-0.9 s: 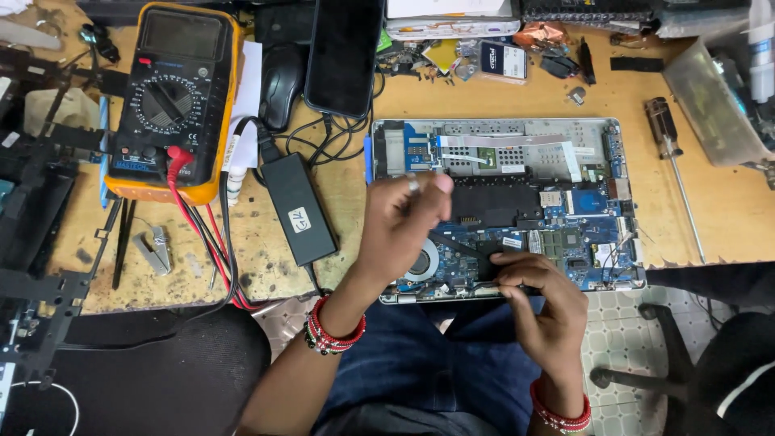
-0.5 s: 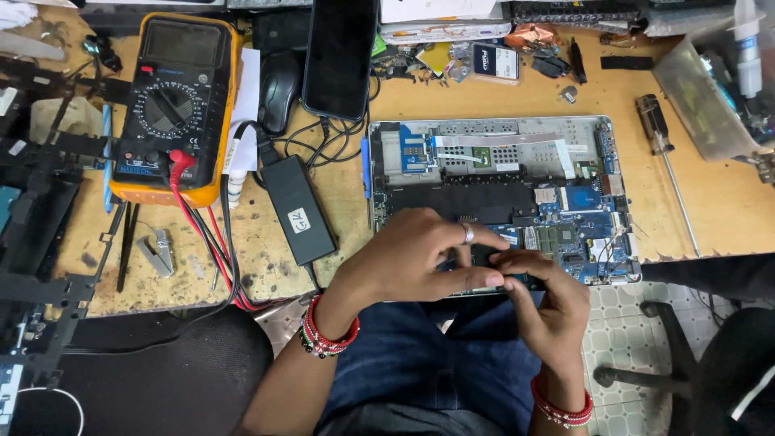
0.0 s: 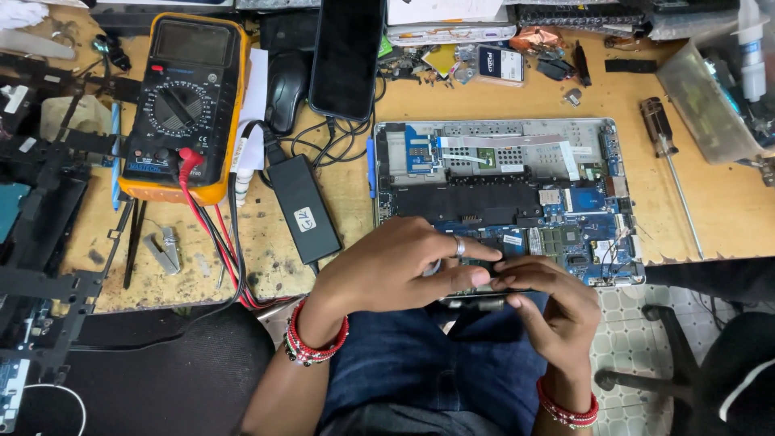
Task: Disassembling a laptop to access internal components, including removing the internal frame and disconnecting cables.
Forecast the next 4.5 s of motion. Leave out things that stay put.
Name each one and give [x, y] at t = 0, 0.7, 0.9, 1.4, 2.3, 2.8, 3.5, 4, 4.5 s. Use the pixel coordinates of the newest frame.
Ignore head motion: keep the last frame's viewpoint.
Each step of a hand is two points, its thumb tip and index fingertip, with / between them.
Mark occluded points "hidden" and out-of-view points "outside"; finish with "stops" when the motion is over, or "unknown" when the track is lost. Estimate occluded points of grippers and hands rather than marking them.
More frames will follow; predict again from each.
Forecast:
left hand: [485, 277]/[500, 262] [450, 249]/[467, 213] [431, 275]/[441, 221] [420, 288]/[432, 249] [425, 281]/[428, 252] [426, 283]/[424, 254] [426, 284]/[435, 245] [438, 270]/[446, 223] [436, 264]/[441, 216]
right hand: [506, 298]/[504, 286] [499, 292]/[495, 287] [503, 294]/[497, 288] [501, 293]/[498, 290] [516, 292]/[508, 288] [516, 293]/[507, 289] [518, 291]/[511, 289] [517, 293]/[511, 289] [540, 332]/[526, 313]

